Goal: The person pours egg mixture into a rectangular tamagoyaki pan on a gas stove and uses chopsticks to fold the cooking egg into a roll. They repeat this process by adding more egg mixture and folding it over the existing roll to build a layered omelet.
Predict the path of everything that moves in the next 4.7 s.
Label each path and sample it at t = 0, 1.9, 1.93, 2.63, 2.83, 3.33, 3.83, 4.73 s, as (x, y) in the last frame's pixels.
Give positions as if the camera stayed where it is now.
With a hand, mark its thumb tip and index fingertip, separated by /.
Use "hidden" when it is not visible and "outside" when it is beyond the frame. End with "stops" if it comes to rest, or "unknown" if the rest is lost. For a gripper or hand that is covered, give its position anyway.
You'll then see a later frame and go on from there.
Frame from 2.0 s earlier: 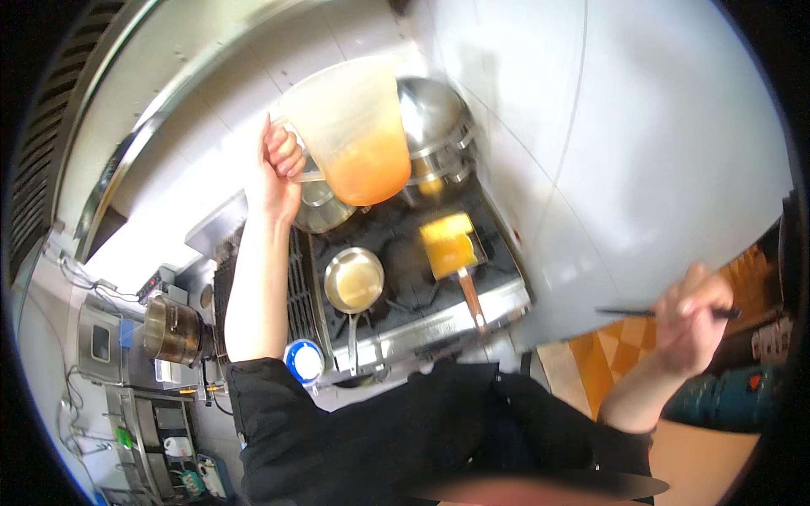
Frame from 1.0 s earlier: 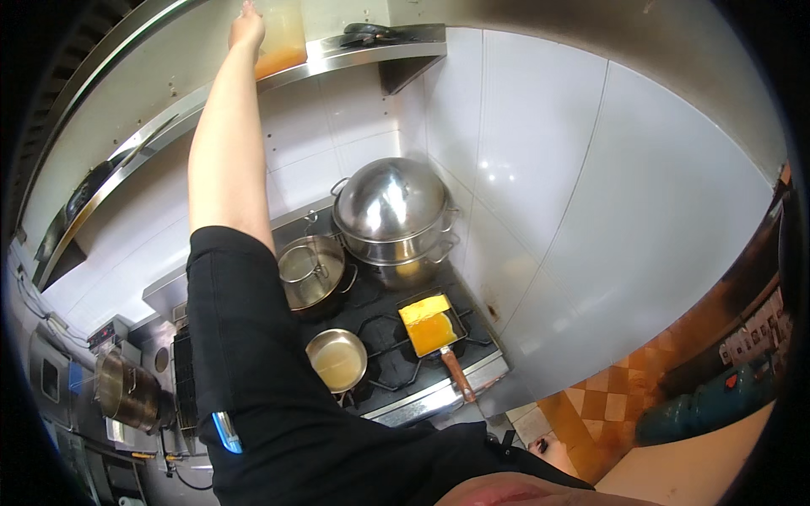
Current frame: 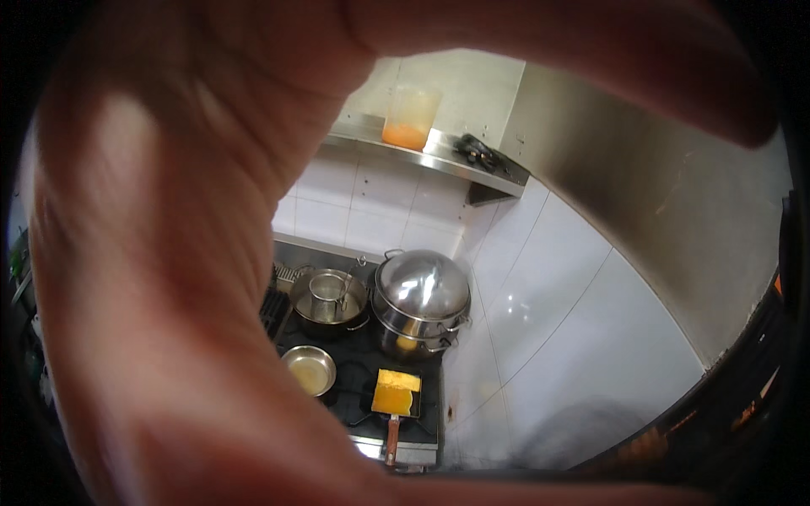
pair of black chopsticks: hidden (452, 488) (453, 486) (449, 457) (463, 455) (414, 417) (421, 409) (427, 414)
left hand: (359, 397)/(375, 325) (399, 468)/(395, 476) (398, 469)/(395, 476) (386, 463)/(389, 473) (393, 465)/(394, 472) (399, 468)/(399, 475) (406, 467)/(408, 473) (404, 466)/(406, 474)
right hand: outside (446, 478)/(442, 494) (447, 474)/(443, 491) (462, 445)/(453, 461) (469, 440)/(454, 452) (416, 417)/(415, 422) (424, 404)/(420, 409) (432, 411)/(429, 418)

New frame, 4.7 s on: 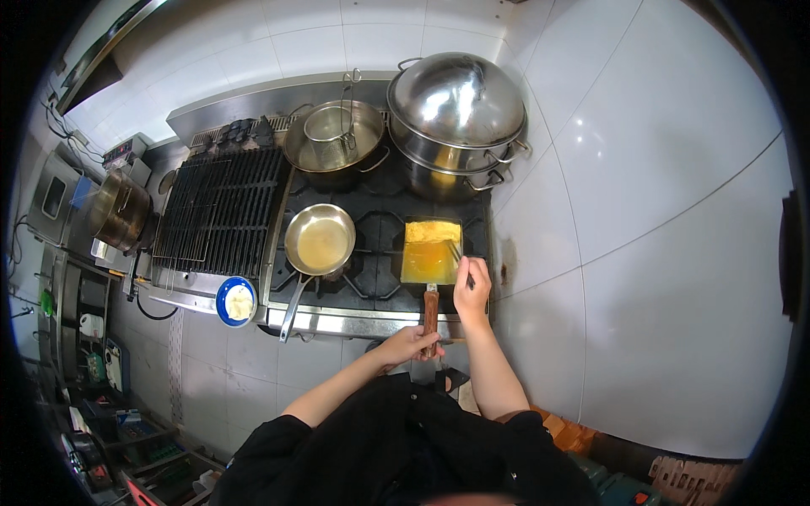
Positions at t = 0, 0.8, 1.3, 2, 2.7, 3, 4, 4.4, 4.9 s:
rectangular tamagoyaki pan with wooden handle: (432, 256) (431, 255) (434, 256) (443, 255) (469, 255) (469, 256) (464, 277) (468, 285) (467, 290)
pair of black chopsticks: (461, 263) (464, 261) (473, 288) (490, 326) (496, 332) (496, 332) (508, 339) stops
yellow rolled omelet: (433, 231) (434, 231) (436, 231) (443, 230) (470, 231) (469, 232) (462, 252) (463, 260) (462, 265)
left hand: (437, 335)/(441, 342) (440, 334)/(441, 339) (434, 333)/(434, 338) (430, 324)/(431, 329) (445, 315)/(447, 327) (445, 325)/(447, 336) (450, 362)/(453, 367) (454, 373)/(458, 378) (456, 379)/(459, 382)
right hand: (466, 260)/(463, 268) (467, 256)/(465, 263) (484, 284)/(477, 292) (501, 325)/(492, 330) (508, 331)/(497, 335) (506, 331)/(497, 336) (519, 342)/(509, 346) stops

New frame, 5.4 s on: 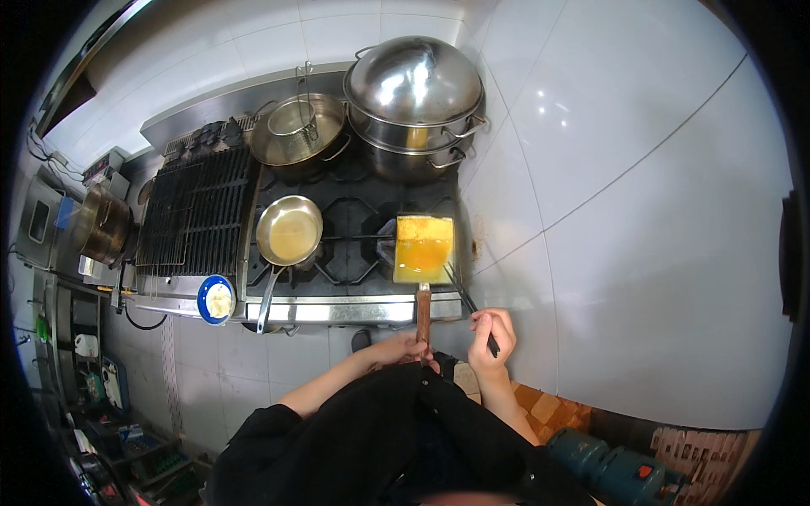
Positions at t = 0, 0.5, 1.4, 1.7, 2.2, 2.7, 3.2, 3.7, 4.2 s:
rectangular tamagoyaki pan with wooden handle: (424, 253) (422, 222) (442, 238) stops
pair of black chopsticks: (473, 311) (475, 321) (479, 322) (481, 327) (485, 328) (458, 322) (461, 377) (494, 483) (402, 501)
yellow rolled omelet: (424, 229) (423, 200) (441, 215) stops
left hand: (428, 344)/(433, 350) (422, 307)/(425, 317) (441, 320)/(446, 324) (449, 320)/(453, 325) (444, 335)/(445, 342) (373, 353)/(373, 352) (296, 406)/(314, 407) (411, 410)/(403, 408) (437, 465)/(426, 457)
right hand: (488, 314)/(477, 320) (485, 319)/(475, 323) (490, 321)/(480, 326) (488, 324)/(480, 328) (494, 326)/(485, 330) (475, 328)/(465, 333) (478, 388)/(464, 391) (500, 475)/(490, 485) (397, 498)/(393, 497)

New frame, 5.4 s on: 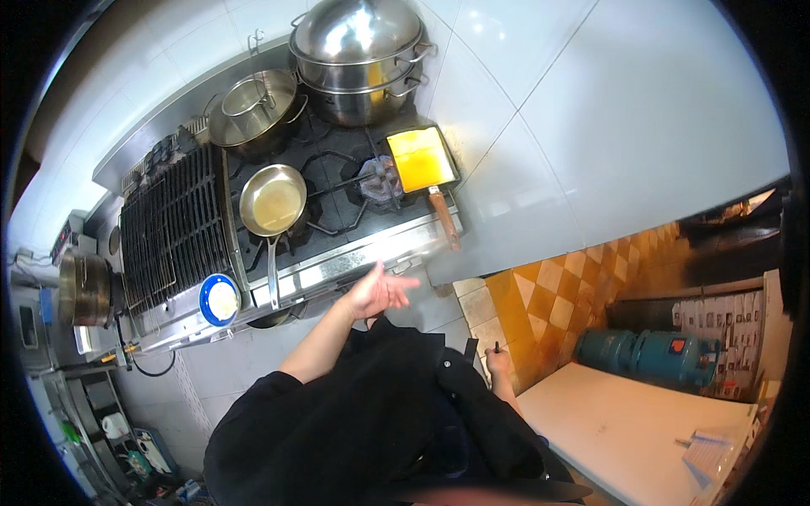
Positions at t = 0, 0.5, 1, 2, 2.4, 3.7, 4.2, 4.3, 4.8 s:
rectangular tamagoyaki pan with wooden handle: (421, 162) (414, 158) (415, 158) (360, 165) (376, 165) (392, 163) (386, 150) (388, 150) (393, 126)
pair of black chopsticks: (496, 348) (504, 340) (512, 333) (513, 330) (508, 327) (504, 322) (504, 322) (505, 322) hidden
yellow rolled omelet: (414, 142) (406, 139) (410, 138) (355, 144) (372, 144) (387, 143) (386, 130) (388, 129) (393, 110)
left hand: (378, 257)/(416, 284) (452, 226)/(455, 232) (436, 235)/(432, 240) (389, 239)/(388, 248) (397, 241)/(396, 249) (405, 241)/(417, 252) (387, 228)/(397, 245) (388, 240)/(396, 262) (437, 387)/(501, 346)
right hand: (487, 349)/(490, 354) (478, 390)/(483, 397) (503, 335)/(505, 341) (505, 333)/(508, 339) (500, 329)/(503, 335) stops

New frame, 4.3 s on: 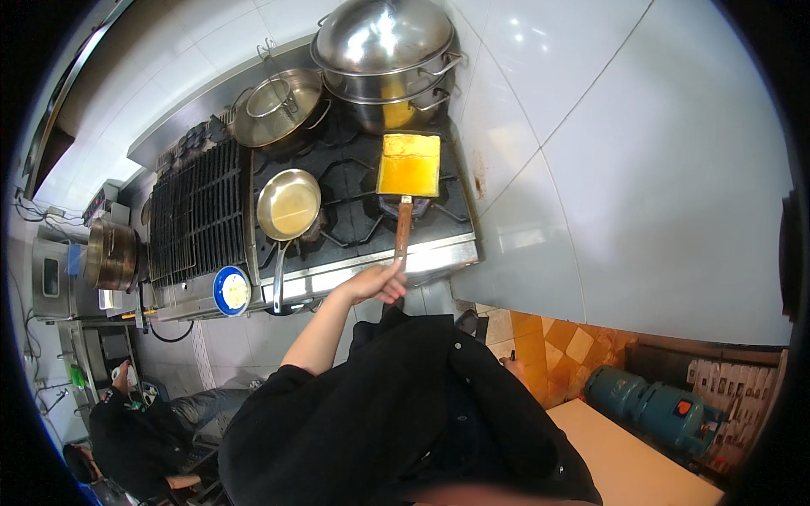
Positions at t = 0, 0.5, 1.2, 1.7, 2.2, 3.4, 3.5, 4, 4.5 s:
rectangular tamagoyaki pan with wooden handle: (409, 167) (354, 187) (409, 167) (412, 191) (418, 186) (419, 177) (418, 188) (408, 223) (376, 267)
pair of black chopsticks: (513, 354) hidden hidden (515, 358) (518, 370) hidden hidden (530, 368) (405, 274)
yellow rolled omelet: (411, 145) (354, 169) (409, 146) (410, 170) (414, 163) (419, 155) (422, 168) (410, 200) (367, 235)
left hand: (399, 261)/(405, 282) (323, 465)/(415, 440) (401, 256)/(394, 263) (415, 275)/(419, 287) (423, 279)/(428, 287) (417, 250)/(422, 255) (415, 254)/(420, 259) (411, 287)/(407, 298) (396, 347)/(392, 353)
right hand: (501, 358)/(504, 364) (506, 358)/(508, 364) (495, 375)/(498, 380) (503, 359)/(505, 364) (502, 373)/(506, 379) (478, 395)/(474, 402) (483, 392)/(478, 401) (515, 348)/(516, 354) (392, 247)/(407, 267)

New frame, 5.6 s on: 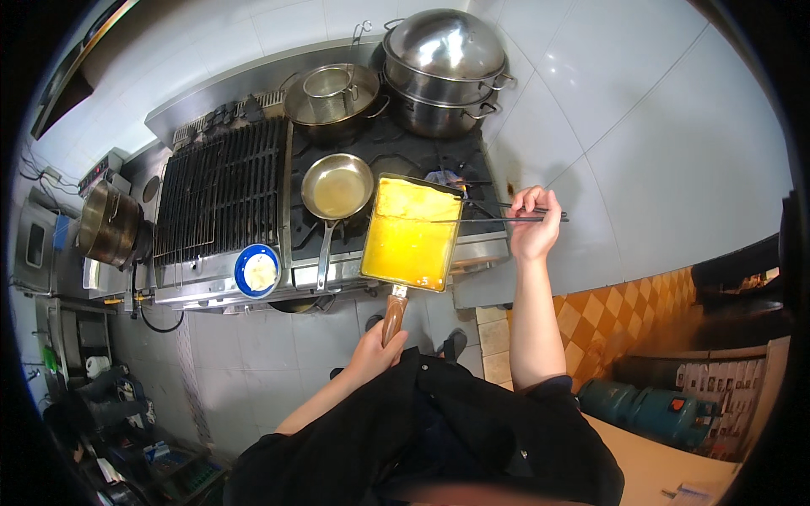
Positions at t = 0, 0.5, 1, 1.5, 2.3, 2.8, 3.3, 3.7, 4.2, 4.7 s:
rectangular tamagoyaki pan with wooden handle: (413, 234) (424, 243) (434, 206) (437, 218) (424, 226) (425, 224) (437, 205) (447, 179) stops
pair of black chopsticks: (501, 215) (470, 216) (495, 208) (497, 253) (456, 243) (458, 245) (512, 268) (547, 325) (548, 318) (546, 315)
yellow rolled omelet: (418, 201) (431, 215) (438, 189) (439, 221) (423, 227) (427, 226) (437, 208) (445, 181) stops
left hand: (406, 332)/(401, 336) (412, 329)/(404, 337) (425, 316)/(418, 324) (427, 311)/(416, 324) (417, 313)/(407, 322) (418, 313)/(409, 324) (434, 276)/(426, 286) (447, 234)/(441, 243) (440, 239)/(432, 245) (443, 239)/(435, 246)
right hand: (554, 192)/(532, 209) (515, 200)/(499, 212) (550, 209)/(517, 224) (537, 252)/(512, 266) (479, 224)/(471, 246) (479, 227)/(470, 244) (550, 261)/(530, 277) (580, 323)/(561, 333) (580, 317)/(561, 328) (577, 312)/(558, 324)

